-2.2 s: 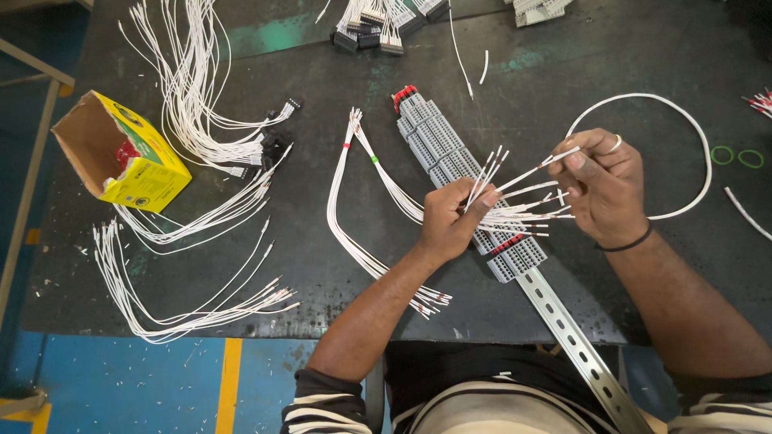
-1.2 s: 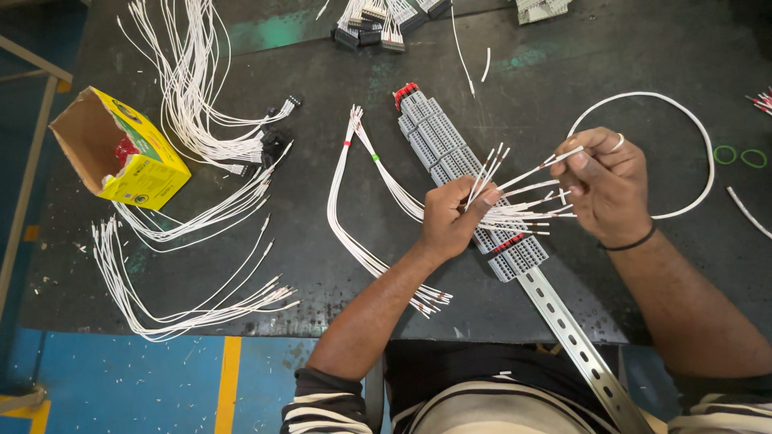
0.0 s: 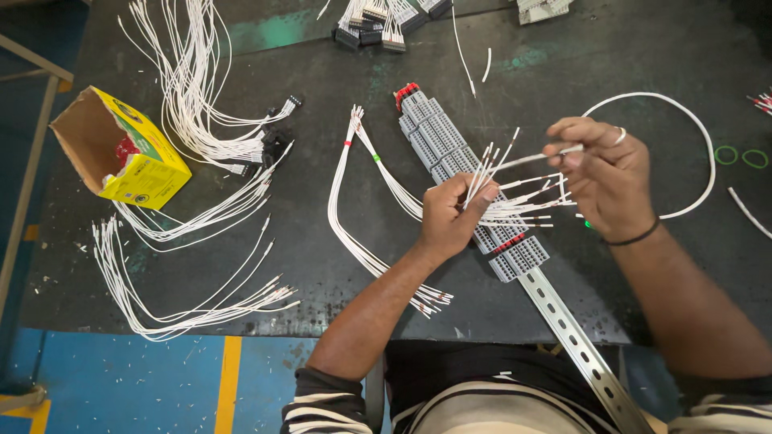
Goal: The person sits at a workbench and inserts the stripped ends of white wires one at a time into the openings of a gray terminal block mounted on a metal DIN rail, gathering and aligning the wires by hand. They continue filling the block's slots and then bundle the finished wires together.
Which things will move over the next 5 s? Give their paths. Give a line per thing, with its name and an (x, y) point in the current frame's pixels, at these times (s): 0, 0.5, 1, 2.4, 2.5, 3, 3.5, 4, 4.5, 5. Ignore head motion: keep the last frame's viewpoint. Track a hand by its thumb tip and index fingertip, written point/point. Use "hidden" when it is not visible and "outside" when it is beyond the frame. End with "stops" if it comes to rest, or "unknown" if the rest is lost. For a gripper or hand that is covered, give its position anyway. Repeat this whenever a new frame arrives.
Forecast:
short white marker sleeve tube: (531, 158) (558, 231) (531, 201) (503, 245) (505, 243) (537, 175) (535, 215) (553, 238) (541, 249) (518, 184)
left hand: (490, 191)/(491, 189) (481, 185)/(479, 187) (484, 187)/(482, 188) (494, 194)/(499, 191) (494, 194)/(502, 190) (496, 195)/(506, 189) (499, 198)/(508, 190) (504, 202)/(512, 193) (503, 202)/(506, 194) (500, 200)/(510, 189)
right hand: (570, 159)/(566, 141) (571, 158)/(574, 154) (565, 158)/(572, 147) (530, 213)/(517, 206) (535, 209)/(514, 199) (576, 152)/(568, 137) (565, 164)/(560, 162) (575, 156)/(558, 165) (521, 196)/(512, 188) (555, 160)/(542, 144)

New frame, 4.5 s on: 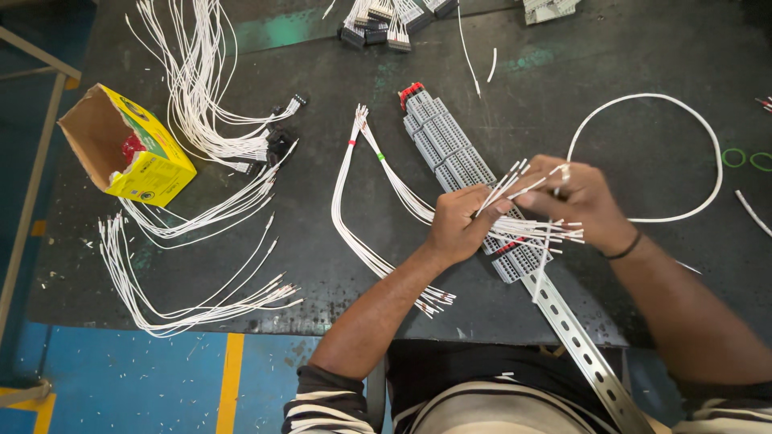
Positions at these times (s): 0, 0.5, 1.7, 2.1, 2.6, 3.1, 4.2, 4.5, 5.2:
short white marker sleeve tube: (545, 251) (523, 185) (549, 194) (537, 198) (532, 203) (535, 207) (523, 187) (544, 199) (530, 186)
left hand: (507, 203)/(510, 195) (504, 200)/(514, 190) (507, 202)/(516, 192) (505, 202)/(512, 194) (501, 198)/(510, 190) (513, 218)/(518, 211) (503, 204)/(513, 202) (503, 204)/(514, 202) (510, 209)/(519, 209)
right hand: (526, 197)/(517, 189) (560, 162)/(547, 145) (573, 163)/(587, 128) (542, 186)/(547, 164) (523, 209)/(519, 201) (517, 213)/(507, 191) (565, 163)/(557, 158) (576, 169)/(573, 166) (573, 161)/(561, 159)

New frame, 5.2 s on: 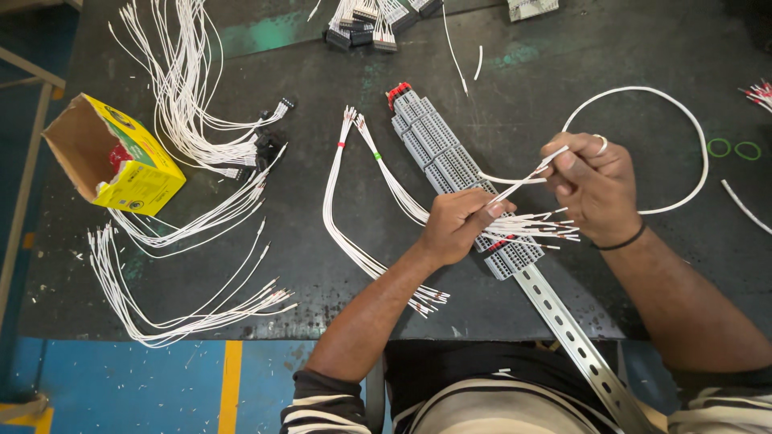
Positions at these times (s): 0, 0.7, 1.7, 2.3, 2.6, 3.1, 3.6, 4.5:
short white marker sleeve tube: (519, 182) (521, 165) (534, 173) (536, 172) (537, 173) (547, 170) (518, 186) (531, 156)
left hand: (499, 206)/(509, 205) (491, 201)/(501, 201) (493, 203)/(503, 202) (498, 204)/(507, 204) (497, 204)/(506, 204) (497, 205)/(506, 204) (497, 205)/(500, 202) (492, 198)/(493, 202)
right hand: (560, 156)/(548, 154) (546, 166)/(536, 145) (555, 151)/(553, 141) (561, 153)/(566, 141) (556, 157)/(563, 141) (538, 171)/(548, 146) (512, 203)/(513, 176) (554, 161)/(553, 151)

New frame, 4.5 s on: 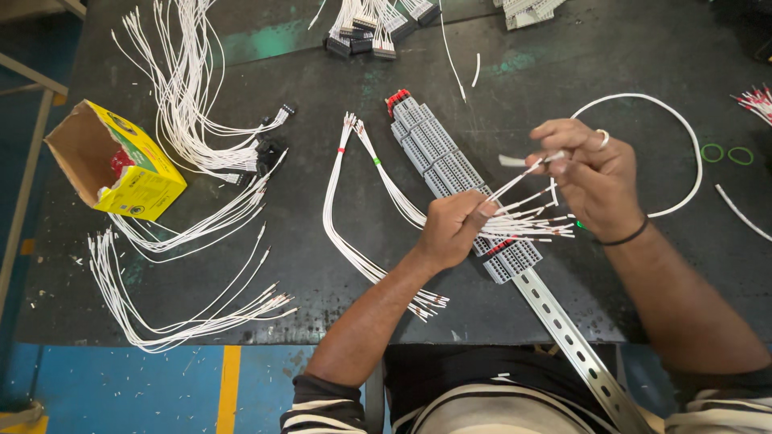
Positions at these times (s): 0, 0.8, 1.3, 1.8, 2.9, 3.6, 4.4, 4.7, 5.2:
short white marker sleeve tube: (528, 162) (548, 165) (536, 180) (557, 184) (562, 193) (560, 189) (557, 190) (555, 188) (555, 147)
right hand: (552, 166)/(551, 157) (575, 151)/(565, 150) (556, 164)/(546, 167) (521, 195)/(522, 190) (563, 164)/(561, 160) (565, 163)/(574, 147) (575, 159)/(560, 149) (568, 160)/(556, 150) (552, 156)/(544, 141)

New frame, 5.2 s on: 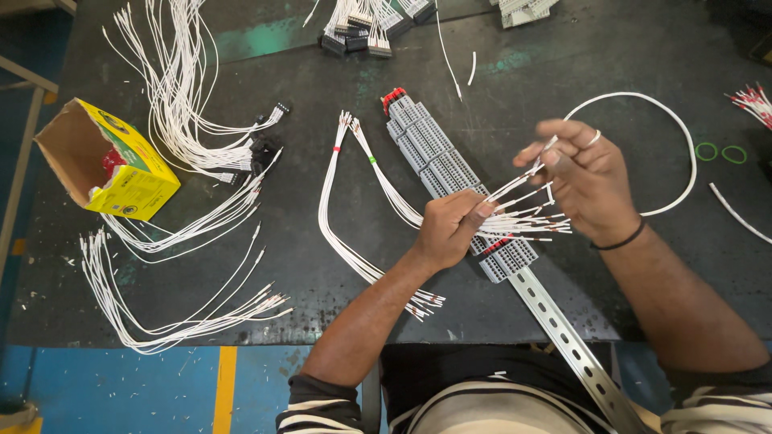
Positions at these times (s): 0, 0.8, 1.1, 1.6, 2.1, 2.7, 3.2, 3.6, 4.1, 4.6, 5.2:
short white marker sleeve tube: (549, 145) (558, 157) (553, 169) (557, 168) (557, 163) (553, 151) (550, 142) (548, 146) (551, 150) (556, 159) hidden
right hand: (546, 153)/(537, 138) (561, 162)/(555, 157) (559, 170)/(550, 167) (565, 169)/(553, 166) (564, 166)/(553, 163) (559, 175)/(540, 167) (564, 145)/(560, 133) (554, 148)/(548, 135) (556, 158)/(558, 144) (566, 162)/(560, 157) (570, 172)/(529, 167)

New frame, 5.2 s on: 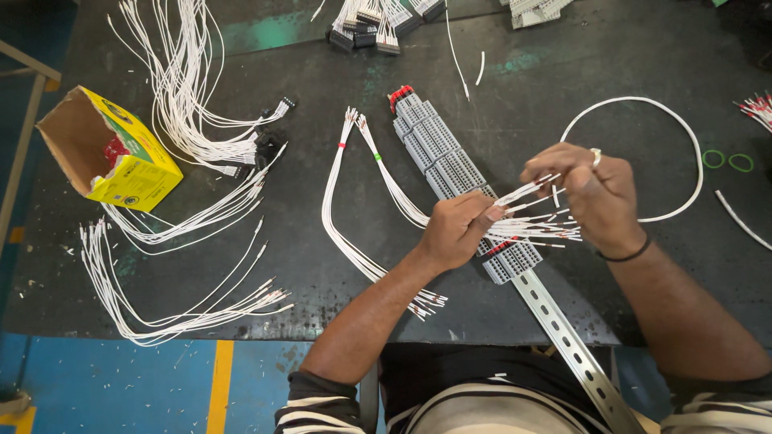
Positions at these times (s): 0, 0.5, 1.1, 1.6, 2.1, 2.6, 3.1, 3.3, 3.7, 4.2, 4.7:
white wire bundle with green band: (423, 222) (419, 216) (487, 199) (496, 204) (497, 204) (471, 265) (462, 248) (465, 249) (480, 196) (486, 158) (472, 166)
left hand: (499, 210)/(502, 210) (462, 197)/(485, 193) (507, 204)/(503, 185) (499, 213)/(506, 186) (458, 218)/(447, 116) (604, 178)/(532, 130) (582, 101)/(476, 135) (567, 76)/(467, 114) (350, 104)/outside (466, 257)/(478, 199) (448, 206)/(463, 213)
right hand: (579, 177)/(537, 170) (500, 228)/(489, 172) (563, 111)/(526, 140) (526, 176)/(482, 168) (501, 151)/(478, 182) (453, 228)/(434, 242) (442, 253)/(413, 243) (488, 240)/(423, 219) (483, 156)/(450, 181) (514, 95)/(472, 107) (486, 145)/(455, 141)

